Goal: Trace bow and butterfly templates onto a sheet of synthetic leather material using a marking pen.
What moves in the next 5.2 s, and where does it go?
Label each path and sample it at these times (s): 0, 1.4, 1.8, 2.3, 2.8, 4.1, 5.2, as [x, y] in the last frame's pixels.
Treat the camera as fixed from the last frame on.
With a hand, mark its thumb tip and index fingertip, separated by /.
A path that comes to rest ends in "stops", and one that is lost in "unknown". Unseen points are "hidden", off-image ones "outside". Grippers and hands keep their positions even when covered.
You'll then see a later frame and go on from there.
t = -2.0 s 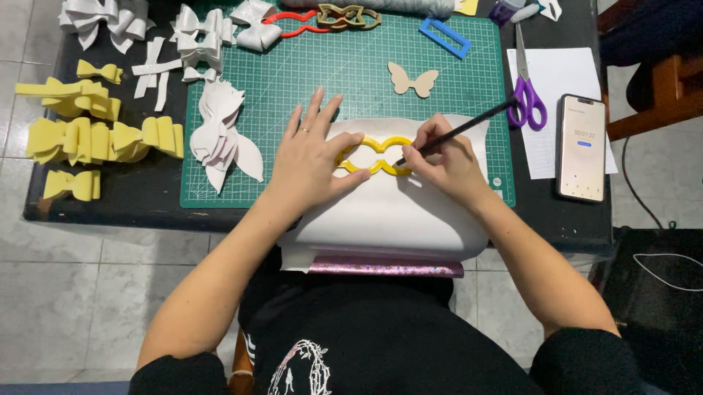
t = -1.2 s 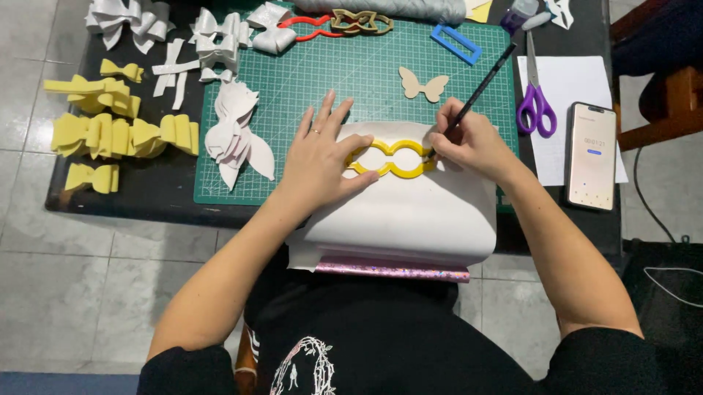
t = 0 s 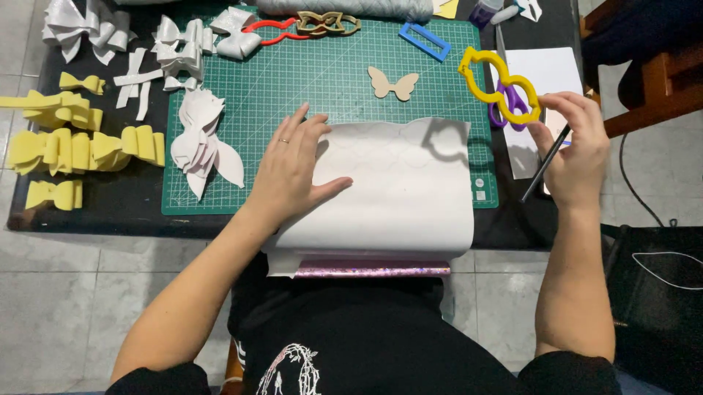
yellow plastic bow template: [500, 87] [390, 39] [397, 42] stops
beige butterfly template: [392, 86] [392, 86] [394, 88] [396, 69] [471, 127] [449, 169] [447, 171]
black marking pencil: [546, 161] [433, 102] [428, 86] [419, 82] [493, 168] [485, 203] [478, 201]
white-backed pink synthetic leather sheet: [379, 195] [379, 195] [379, 195] [374, 196] [372, 192] [365, 194] [365, 194]
left hand: [351, 181]/[329, 132] [348, 183]/[328, 156] [351, 188]/[340, 143] [351, 159]/[358, 146] [350, 119]/[361, 112] [441, 206]/[438, 175] [440, 208]/[438, 176]
right hand: [531, 120]/[542, 100] [454, 59]/[423, 39] [403, 106]/[416, 86] [413, 82]/[415, 73] [489, 128]/[487, 117] [450, 188]/[466, 176] [453, 186]/[461, 176]

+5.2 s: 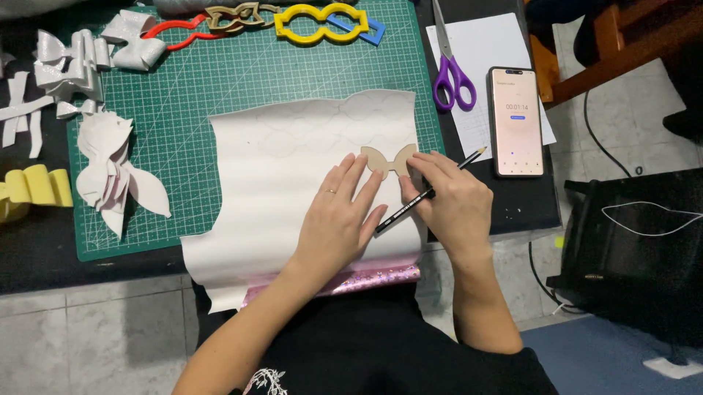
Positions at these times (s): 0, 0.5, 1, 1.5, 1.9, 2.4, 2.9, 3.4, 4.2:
black marking pencil: [431, 190] [432, 190] [455, 186] [491, 116] [483, 122] [470, 128] [451, 140] [442, 146] [416, 124]
left hand: [388, 206]/[382, 171] [394, 203]/[384, 173] [418, 202]/[405, 167] [420, 206]/[403, 168] [421, 208]/[404, 168] [419, 208]/[404, 168] [416, 210]/[403, 169] [413, 211]/[397, 183] [415, 212]/[394, 190]
right hand: [403, 177]/[409, 165] [406, 177]/[410, 165] [432, 164]/[419, 150] [442, 123]/[455, 123] [437, 127]/[449, 129] [428, 129]/[442, 130] [402, 141]/[421, 142] [397, 152]/[410, 152] [376, 135]/[388, 131]

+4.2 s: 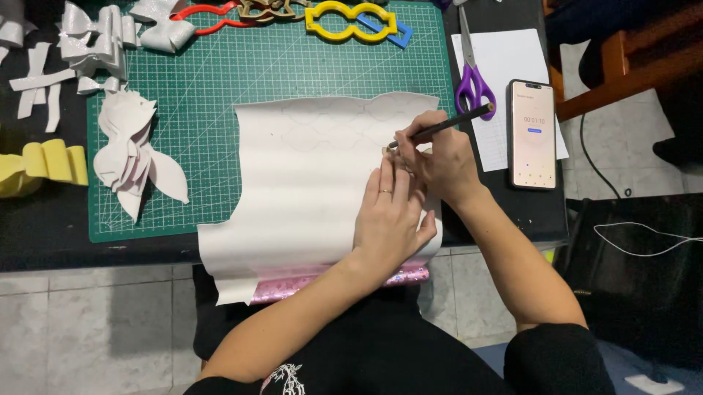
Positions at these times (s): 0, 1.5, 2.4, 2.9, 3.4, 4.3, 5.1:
black marking pencil: [442, 126] [444, 140] [425, 121] [506, 124] [508, 134] [505, 136] [506, 130]
left hand: [431, 212]/[413, 189] [429, 212]/[409, 209] [428, 214]/[410, 210] [426, 207]/[421, 166] stops
right hand: [401, 134]/[414, 130] [399, 146]/[411, 147] [397, 152]/[401, 141] [461, 131]/[477, 128] [454, 144]/[466, 146] [456, 143]/[468, 146] [458, 132]/[470, 135]

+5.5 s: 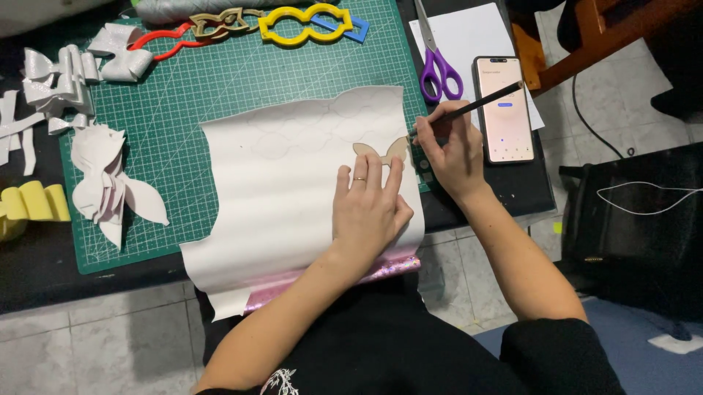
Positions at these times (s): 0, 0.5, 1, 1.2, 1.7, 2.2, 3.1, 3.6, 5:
black marking pencil: [467, 109] [485, 135] [433, 164] [431, 168] [436, 161] [449, 141] [461, 147] [472, 135] [428, 242]
left hand: [398, 196]/[397, 158] [374, 162]/[390, 166] [378, 168]/[378, 171] [377, 167]/[386, 169] [375, 166]/[387, 166] [375, 165]/[393, 164] [374, 165]/[391, 163] [373, 165]/[390, 163] [375, 168]/[379, 165]
right hand: [421, 119]/[433, 119] [425, 142]/[441, 143] [383, 165]/[399, 162] [382, 165]/[397, 164] [388, 166]/[402, 164] [400, 151]/[416, 150] [414, 154]/[431, 155] [428, 147]/[440, 150] [408, 208]/[396, 204]

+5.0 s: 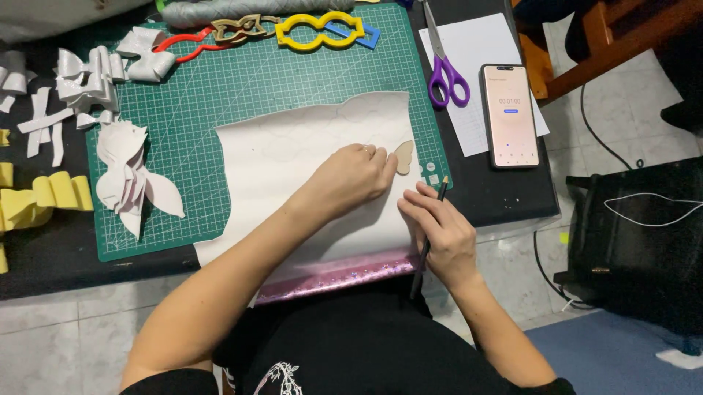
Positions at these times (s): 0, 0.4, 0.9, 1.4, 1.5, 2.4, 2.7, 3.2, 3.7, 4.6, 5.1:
beige butterfly template: [397, 160] [378, 121] [332, 169] [330, 168] [330, 168] [329, 173] stops
black marking pencil: [428, 241] [430, 239] [424, 231] [387, 207] [387, 205] [393, 204] stops
left hand: [379, 169]/[383, 165] [365, 125]/[364, 105] [322, 156]/[316, 155] [327, 175]/[307, 156] [328, 193]/[307, 180] stops
right hand: [410, 208]/[398, 203] [408, 208]/[399, 204] [402, 207]/[395, 198] [359, 184]/[363, 184] [360, 183]/[363, 184] [370, 184]/[364, 173] [375, 184]/[363, 172] [374, 186]/[361, 176] [372, 188]/[359, 175] [373, 180]/[367, 171] [360, 181]/[363, 181]

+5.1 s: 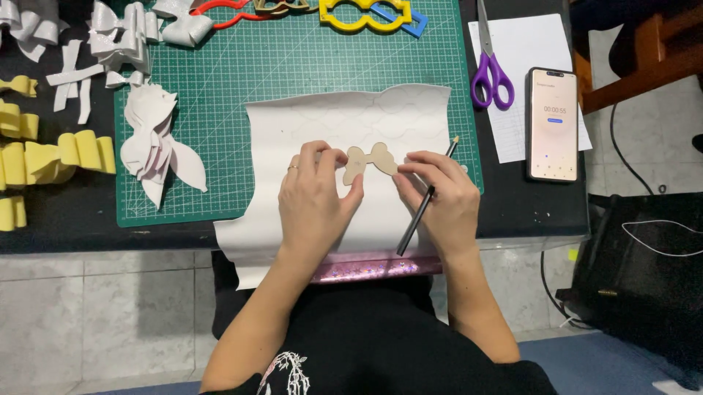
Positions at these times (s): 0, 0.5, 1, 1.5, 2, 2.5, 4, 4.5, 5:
black marking pencil: [428, 196] [426, 198] [427, 197] [495, 160] [481, 126] [474, 127] hidden hidden [493, 134]
left hand: [356, 179]/[342, 164] [358, 179]/[343, 163] [404, 196]/[390, 165] [398, 200]/[391, 163] stops
right hand: [397, 171]/[401, 170] [399, 171]/[401, 171] [400, 170]/[400, 170] [446, 139]/[447, 134] [421, 150]/[437, 145] [417, 151]/[431, 146] unknown

